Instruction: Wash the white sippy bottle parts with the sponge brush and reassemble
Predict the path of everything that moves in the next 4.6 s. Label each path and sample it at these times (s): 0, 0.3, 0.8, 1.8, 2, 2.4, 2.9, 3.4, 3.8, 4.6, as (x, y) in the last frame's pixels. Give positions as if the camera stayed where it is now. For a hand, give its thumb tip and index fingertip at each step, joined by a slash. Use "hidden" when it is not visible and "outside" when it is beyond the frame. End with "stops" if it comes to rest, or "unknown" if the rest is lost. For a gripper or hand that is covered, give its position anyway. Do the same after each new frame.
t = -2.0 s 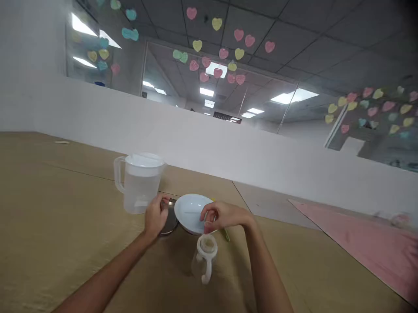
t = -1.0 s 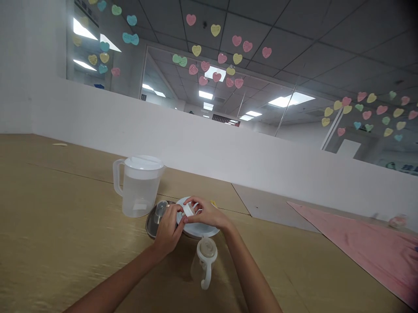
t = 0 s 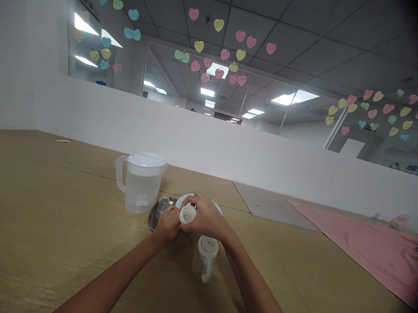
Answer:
white screw ring with nipple: (188, 214) (187, 218) (214, 204) (208, 237) (211, 235) (213, 236) (214, 236) (215, 235) (215, 235) (214, 230)
left hand: (184, 221)/(184, 221) (186, 223)/(183, 223) (197, 243)/(199, 213) (201, 250)/(209, 230) (201, 249)/(209, 228) (202, 249)/(208, 232) (208, 257)/(211, 259) (210, 258)/(210, 263) (209, 258)/(209, 262) (205, 256)/(211, 253)
right hand: (183, 230)/(182, 212) (183, 232)/(181, 216) (208, 205)/(211, 195) (214, 238)/(214, 231) (216, 236)/(212, 226) (221, 233)/(213, 231) (221, 230)/(212, 231) (221, 228)/(214, 231) (229, 231)/(223, 238) (215, 255)/(214, 247)

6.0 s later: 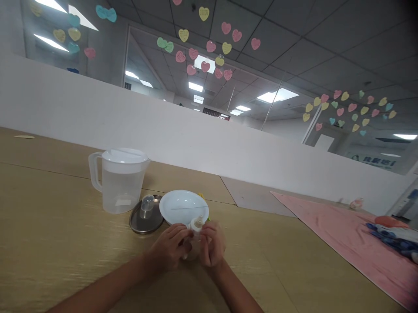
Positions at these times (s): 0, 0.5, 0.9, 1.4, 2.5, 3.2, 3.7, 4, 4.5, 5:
clear dome bottle cap: (148, 205) (148, 205) (148, 205) (148, 205) (148, 205) (152, 202) (152, 201) (172, 205) (192, 219) (191, 220)
left hand: (186, 244)/(190, 247) (188, 246)/(192, 247) (186, 246)/(188, 247) (182, 234)/(187, 224) (187, 242)/(185, 222) (157, 200)/(159, 195) (154, 201)/(153, 192) (175, 213)/(169, 201) (182, 231)/(188, 211) (186, 234)/(190, 214)
right hand: (204, 237)/(199, 236) (200, 241)/(195, 239) (197, 243)/(192, 242) (208, 226)/(206, 214) (188, 234)/(190, 221) (184, 229)/(189, 218) (185, 231)/(190, 216) (183, 232)/(193, 212) (183, 234)/(201, 206) (184, 233)/(195, 208)

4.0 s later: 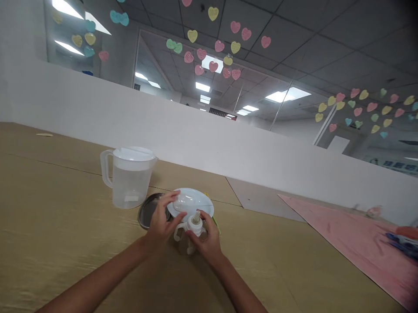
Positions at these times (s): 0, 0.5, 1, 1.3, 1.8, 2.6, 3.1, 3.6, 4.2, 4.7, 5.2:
clear dome bottle cap: (178, 203) (198, 218) (197, 219) (196, 219) (196, 218) (199, 218) (223, 220) (205, 215) (189, 207) stops
left hand: (181, 211)/(175, 199) (188, 230)/(194, 210) (191, 232)/(196, 213) (191, 230)/(194, 211) (191, 228)/(194, 211) (195, 244)/(195, 214) (197, 245)/(197, 217) (198, 244)/(197, 217) (197, 244)/(197, 217) (197, 242)/(196, 214) (198, 242)/(197, 213)
right hand: (189, 231)/(198, 212) (188, 232)/(207, 206) (189, 231)/(200, 208) (189, 230)/(198, 207) (188, 230)/(197, 208) (196, 223)/(201, 210) (212, 222)/(225, 206) (210, 212)/(218, 199) (204, 217)/(203, 209) (195, 228)/(198, 210) (212, 216)/(210, 208)

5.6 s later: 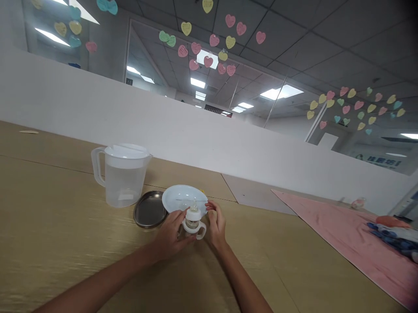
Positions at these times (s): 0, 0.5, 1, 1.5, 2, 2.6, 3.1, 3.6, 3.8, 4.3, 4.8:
white screw ring with nipple: (193, 214) (193, 212) (208, 201) (226, 195) (224, 197) (207, 204) stops
right hand: (210, 211)/(207, 203) (194, 218)/(194, 206) (207, 207)/(213, 195) (222, 199)/(233, 195) (219, 201)/(233, 198) (202, 210)/(210, 200) (203, 206)/(202, 208) unknown

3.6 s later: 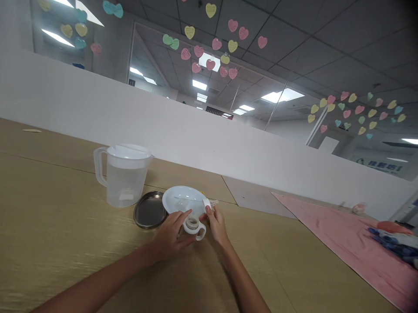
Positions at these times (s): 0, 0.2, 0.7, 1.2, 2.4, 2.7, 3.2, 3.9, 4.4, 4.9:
white screw ring with nipple: (205, 205) (205, 205) (210, 204) (207, 205) (203, 207) (202, 208) (211, 204) (209, 206) (210, 206) (216, 205)

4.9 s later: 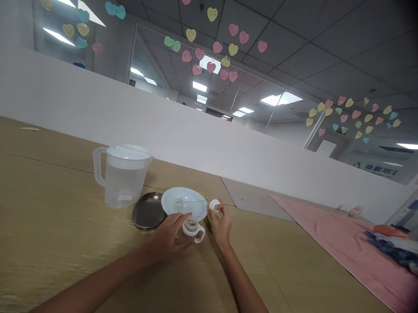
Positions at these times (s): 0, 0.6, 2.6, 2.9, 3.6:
translucent pitcher with white lid: (125, 177) (125, 177) hidden (151, 174) (153, 178)
right hand: (212, 209)/(215, 208) (209, 211)/(212, 202) (202, 214)/(201, 210) stops

